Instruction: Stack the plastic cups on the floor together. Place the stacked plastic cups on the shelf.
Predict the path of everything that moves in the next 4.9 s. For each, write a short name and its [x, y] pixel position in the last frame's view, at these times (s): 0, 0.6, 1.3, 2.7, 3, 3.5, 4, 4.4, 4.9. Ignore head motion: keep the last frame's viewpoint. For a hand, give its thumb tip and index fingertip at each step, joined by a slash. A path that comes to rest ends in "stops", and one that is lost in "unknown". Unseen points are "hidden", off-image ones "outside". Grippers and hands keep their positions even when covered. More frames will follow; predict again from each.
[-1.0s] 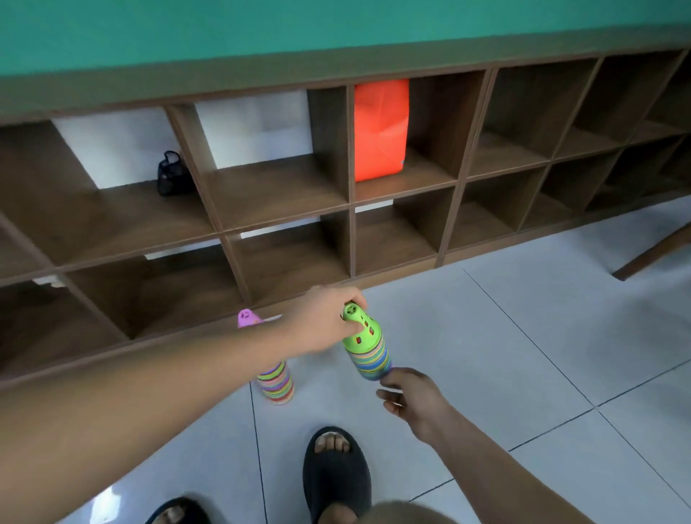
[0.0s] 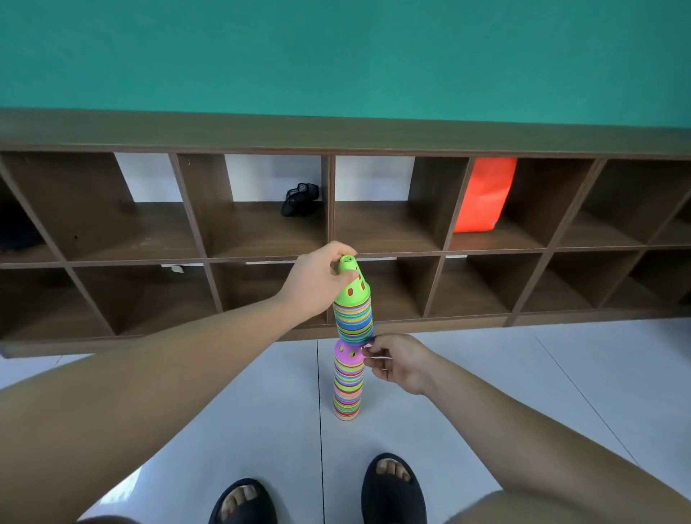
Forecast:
green-topped stack of plastic cups: [353, 306] [356, 328] [348, 336] [348, 336] [348, 336] [348, 336] [348, 336] [348, 336] [317, 323]
blue-topped stack of plastic cups: hidden hidden outside outside [74, 420] [264, 225] [349, 247] [356, 276] [296, 256]
left hand: [354, 272]/[354, 255] [250, 332]/[253, 327] outside outside [54, 400]/[49, 388] [261, 189]/[254, 175] [360, 204]/[349, 193] [376, 266]/[357, 245] [305, 243]/[285, 234]
right hand: [373, 351]/[365, 349] [331, 357]/[326, 355] [114, 516]/[111, 517] outside [165, 417]/[159, 417] [323, 261]/[313, 254] [377, 288]/[373, 283] [388, 303]/[385, 292] [367, 352]/[365, 345]

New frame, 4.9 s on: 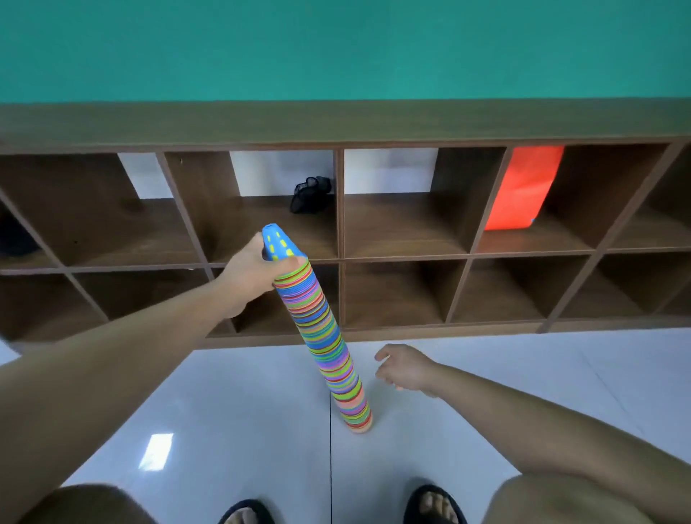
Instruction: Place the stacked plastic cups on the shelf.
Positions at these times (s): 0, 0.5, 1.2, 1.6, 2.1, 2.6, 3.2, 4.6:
green-topped stack of plastic cups: [324, 340] [297, 340] [293, 317] [331, 254] [311, 139] [301, 93] [312, 108] [314, 96]
pink-topped stack of plastic cups: [349, 397] [339, 397] [342, 377] [404, 311] [443, 188] [415, 116] [398, 117] [396, 102]
blue-topped stack of plastic cups: [295, 278] [264, 280] [260, 255] [269, 182] [163, 36] [203, 32] [254, 70] [262, 74]
left hand: [307, 258]/[286, 245] [271, 259]/[262, 257] [263, 230]/[249, 233] [264, 151]/[261, 170] outside/[174, 52] [185, 23]/[203, 58] [237, 67]/[248, 91] [227, 85]/[217, 87]
right hand: [380, 376]/[377, 366] [352, 432]/[365, 405] [358, 408]/[371, 388] [427, 346]/[445, 321] [495, 219]/[524, 168] [462, 116]/[485, 65] [431, 108]/[449, 80] [429, 96]/[446, 84]

